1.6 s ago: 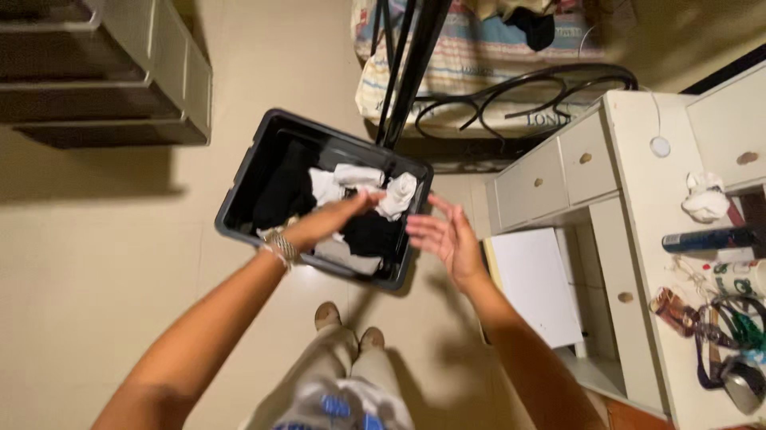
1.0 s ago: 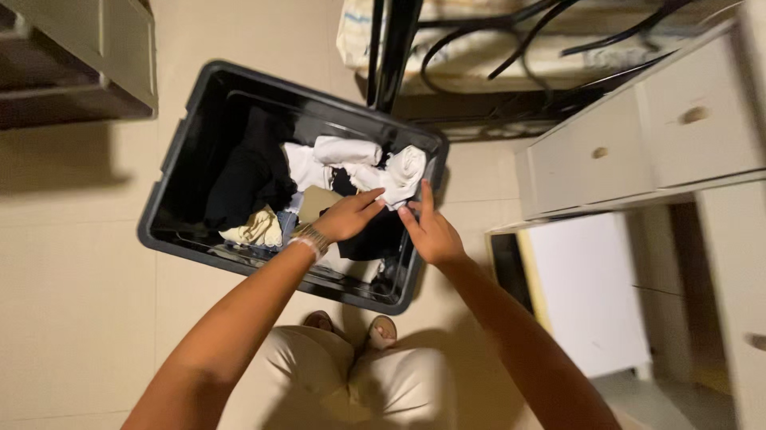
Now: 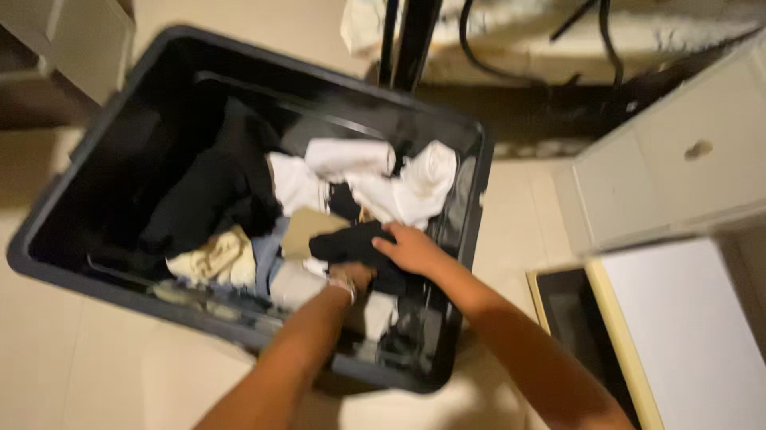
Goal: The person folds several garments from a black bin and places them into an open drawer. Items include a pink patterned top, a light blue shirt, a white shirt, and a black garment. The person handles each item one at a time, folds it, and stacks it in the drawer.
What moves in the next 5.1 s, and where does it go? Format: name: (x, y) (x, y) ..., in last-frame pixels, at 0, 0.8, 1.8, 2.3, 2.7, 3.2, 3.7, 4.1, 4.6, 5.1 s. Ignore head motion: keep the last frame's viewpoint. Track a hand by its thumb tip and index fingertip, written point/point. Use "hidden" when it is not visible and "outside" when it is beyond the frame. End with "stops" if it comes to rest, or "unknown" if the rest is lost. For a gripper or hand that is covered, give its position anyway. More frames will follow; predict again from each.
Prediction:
right hand: (375, 241)/(385, 225) (373, 265)/(380, 243) (189, 177)/(172, 42) unknown

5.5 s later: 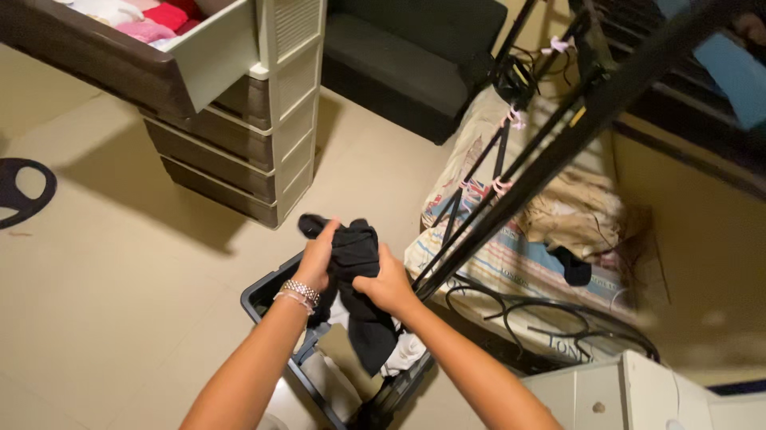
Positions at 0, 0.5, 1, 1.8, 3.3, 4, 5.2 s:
black garment: (357, 265) (315, 248) (296, 203) (350, 213) (300, 252) (85, 210) (164, 7)
left hand: (335, 219)/(350, 230) (321, 215)/(328, 222) (283, 173)/(301, 169) (342, 183)/(319, 176) (263, 233)/(279, 231) (38, 203)/(64, 193) outside
right hand: (359, 279)/(369, 251) (319, 246)/(315, 204) (295, 207)/(303, 177) (382, 244)/(416, 228) (335, 235)/(326, 227) (111, 180)/(101, 175) outside

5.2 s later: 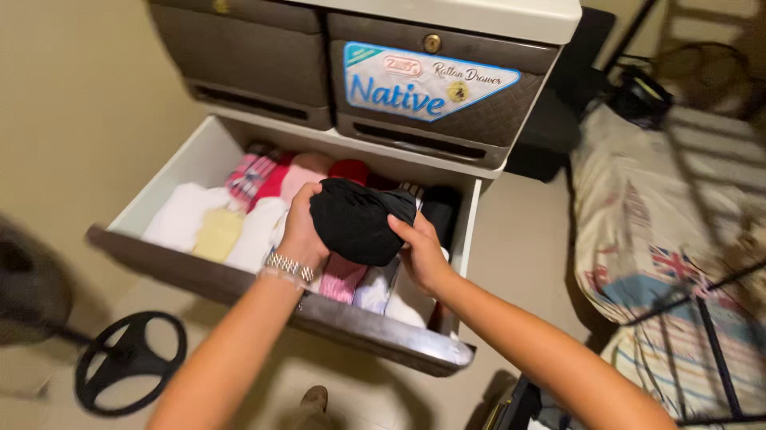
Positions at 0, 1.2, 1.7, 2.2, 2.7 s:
black garment: (359, 221) (429, 218) (427, 217) (422, 237) (406, 212)
left hand: (322, 184)/(342, 186) (454, 195)/(457, 184) (444, 204)/(449, 190) (456, 214)/(452, 205) (413, 203)/(422, 189)
right hand: (394, 217)/(386, 201) (429, 231)/(438, 218) (414, 240)/(427, 232) (407, 254)/(437, 234) (393, 221)/(404, 214)

